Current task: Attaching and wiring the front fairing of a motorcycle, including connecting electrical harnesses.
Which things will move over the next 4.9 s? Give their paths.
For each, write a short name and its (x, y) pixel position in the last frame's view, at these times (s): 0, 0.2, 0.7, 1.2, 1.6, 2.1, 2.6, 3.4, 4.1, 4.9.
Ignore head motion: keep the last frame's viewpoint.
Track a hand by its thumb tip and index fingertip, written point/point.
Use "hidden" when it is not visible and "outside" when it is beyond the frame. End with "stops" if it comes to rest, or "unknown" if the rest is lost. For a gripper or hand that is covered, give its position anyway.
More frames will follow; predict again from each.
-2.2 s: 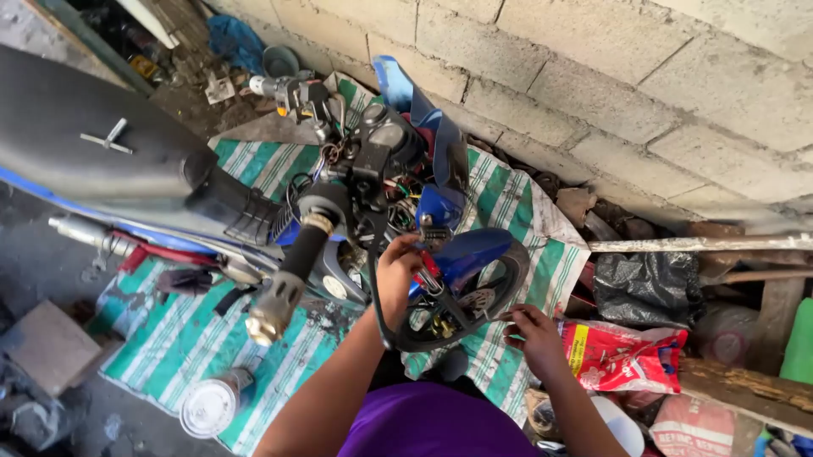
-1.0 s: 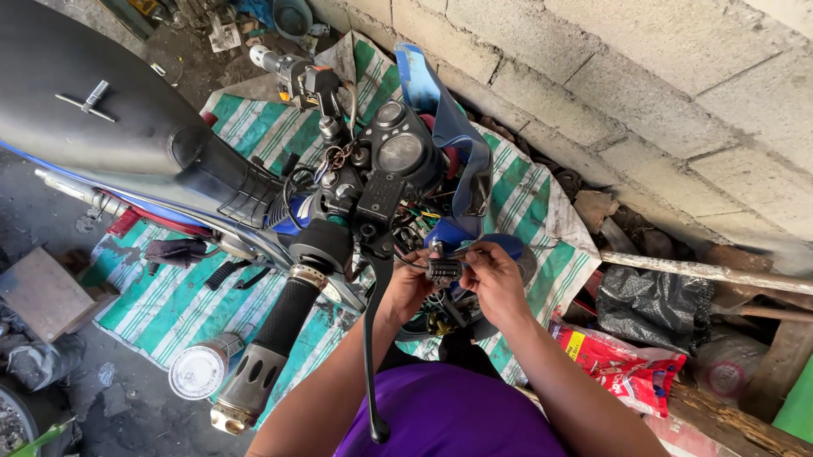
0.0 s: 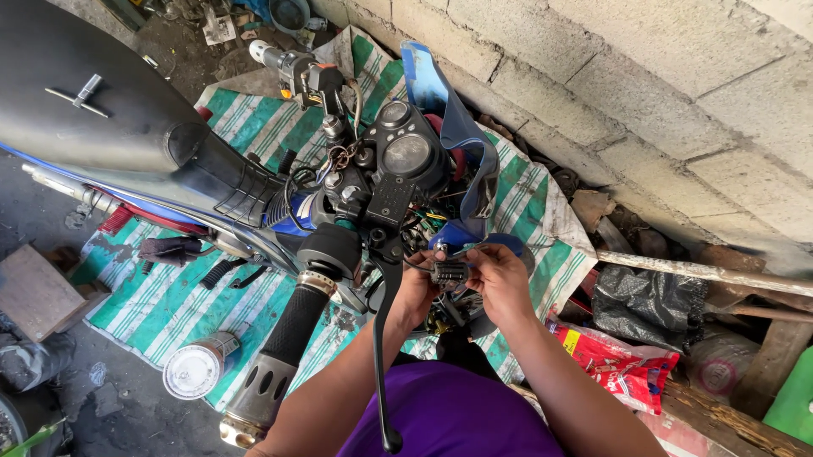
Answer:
left hand: (445, 251)/(443, 255) (449, 248)/(447, 253) (447, 248)/(444, 253) (449, 255)/(445, 257) (445, 249)/(441, 252) (447, 249)/(448, 253) (440, 253)/(443, 248) (450, 248)/(437, 236) (411, 250)/(418, 261) (426, 264)/(422, 280)
right hand: (472, 250)/(476, 251) (472, 247)/(474, 249) (473, 247)/(476, 248) (475, 249)/(478, 253) (475, 249)/(479, 255) (473, 246)/(474, 254) (470, 246)/(473, 251) (433, 267)/(439, 240) (455, 262)/(451, 243) (456, 248)/(456, 257)

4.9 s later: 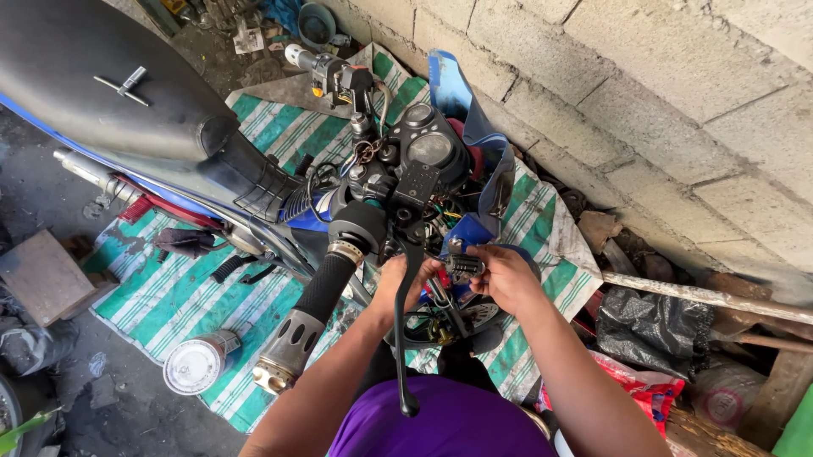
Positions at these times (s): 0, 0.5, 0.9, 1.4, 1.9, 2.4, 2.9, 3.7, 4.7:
small metal wrench: (480, 248) (487, 246) hidden hidden hidden hidden (469, 242) (446, 252) hidden
left hand: (438, 261)/(433, 277) (438, 248)/(435, 252) (449, 248)/(454, 244) (452, 248)/(456, 245) (452, 248)/(454, 246) (449, 251)/(455, 248) (449, 253)/(444, 249) (430, 257)/(426, 265) (437, 261)/(437, 264)
right hand: (467, 247)/(467, 257) (515, 246)/(519, 248) (487, 256)/(466, 249) (488, 260)/(461, 244) (484, 259)/(465, 244) (476, 262)/(474, 264) (478, 242)/(478, 239) (442, 263)/(447, 242) (472, 257)/(464, 256)

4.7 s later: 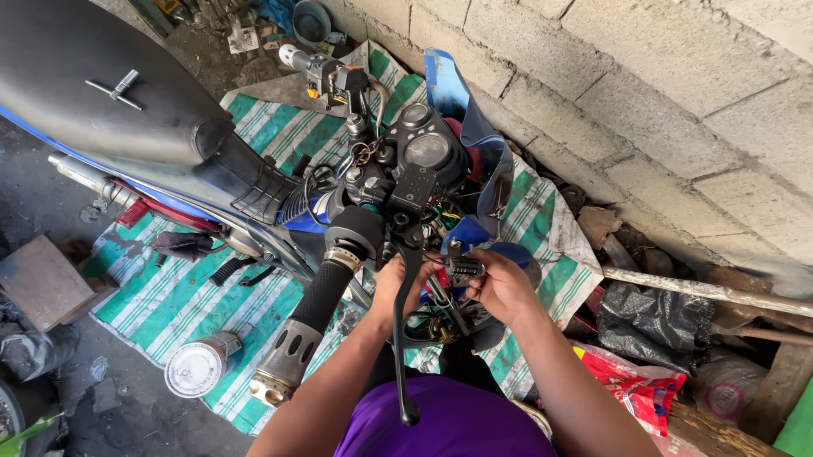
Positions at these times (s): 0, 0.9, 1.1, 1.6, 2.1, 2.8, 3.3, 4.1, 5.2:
left hand: (438, 262)/(438, 266) (447, 252)/(446, 248) (445, 249)/(446, 245) (452, 251)/(455, 248) (454, 250)/(459, 246) (454, 248)/(460, 245) (451, 247)/(458, 246) stops
right hand: (473, 256)/(465, 256) (479, 271)/(473, 258) (486, 266)/(478, 256) (482, 255)/(465, 247) (485, 257)/(467, 247) (466, 257)/(466, 254) (479, 258)/(479, 258) (459, 246)/(446, 239) (479, 246)/(473, 237)

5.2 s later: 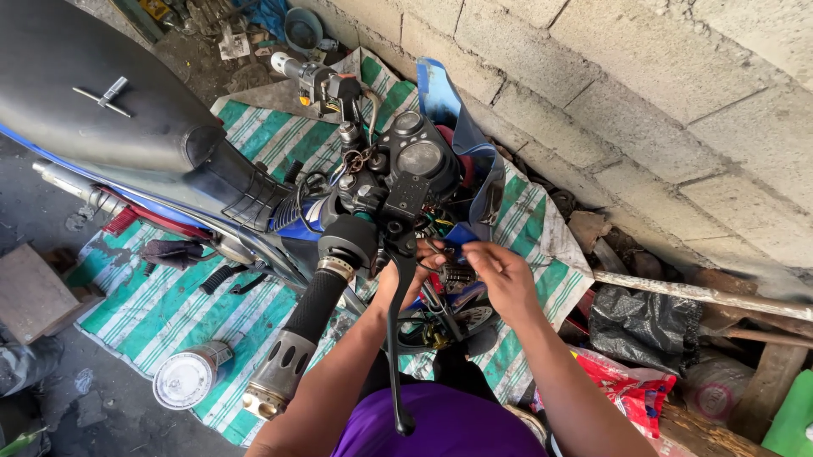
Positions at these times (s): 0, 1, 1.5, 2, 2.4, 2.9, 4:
right hand: (473, 253)/(466, 245) (485, 275)/(487, 268) (471, 271)/(460, 261) (475, 272)/(456, 262) (477, 270)/(456, 261) (476, 271)/(466, 259) (497, 261)/(493, 255)

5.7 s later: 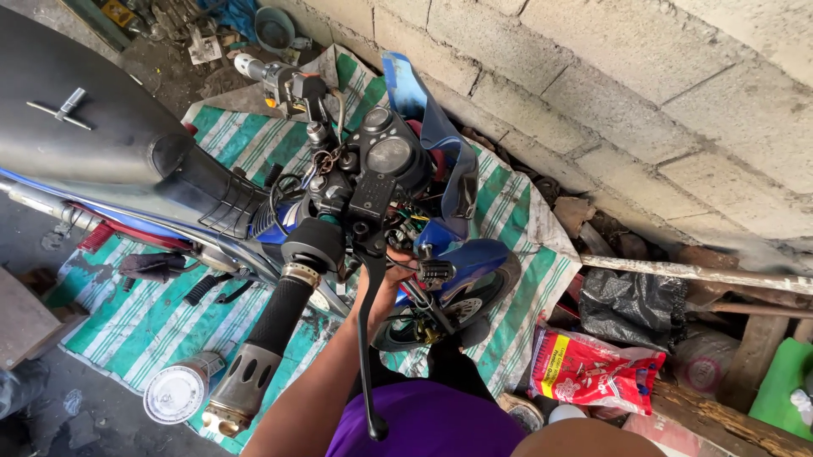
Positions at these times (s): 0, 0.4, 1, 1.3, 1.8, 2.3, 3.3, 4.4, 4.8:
left hand: (420, 264)/(414, 258) (412, 270)/(411, 264) (427, 253)/(433, 241) (426, 254)/(433, 244) (420, 250)/(412, 243) (427, 255)/(418, 247) (422, 258)/(426, 251) (429, 249)/(426, 248) (404, 271)/(403, 270)

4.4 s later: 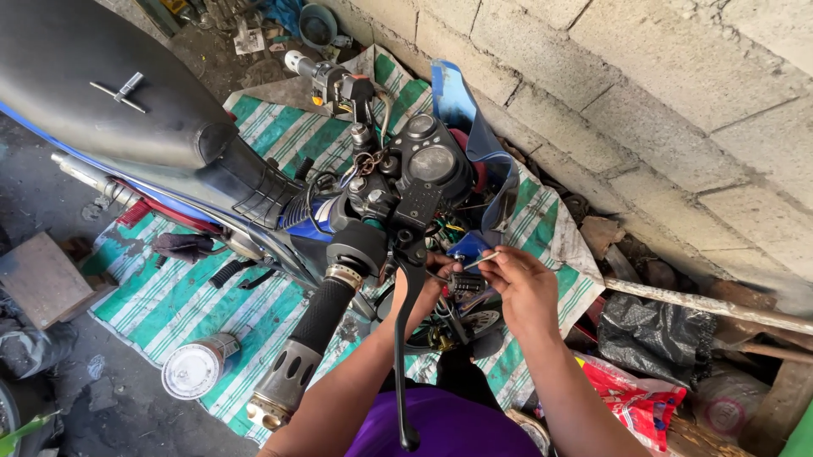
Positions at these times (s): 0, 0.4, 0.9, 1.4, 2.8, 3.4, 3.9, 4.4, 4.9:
left hand: (460, 260)/(456, 259) (432, 279)/(429, 279) (438, 273)/(438, 285) (441, 279)/(437, 289) (455, 258)/(456, 267) (458, 260)/(458, 267) (453, 268)/(461, 270) (438, 275)/(430, 272) (434, 267)/(434, 272)
right hand: (496, 256)/(495, 250) (426, 280)/(430, 275) (499, 276)/(497, 265) (479, 278)/(468, 265) (488, 271)/(465, 261) (486, 268)/(492, 264) (480, 257)/(487, 246) (434, 263)/(432, 265) (456, 279)/(444, 264)

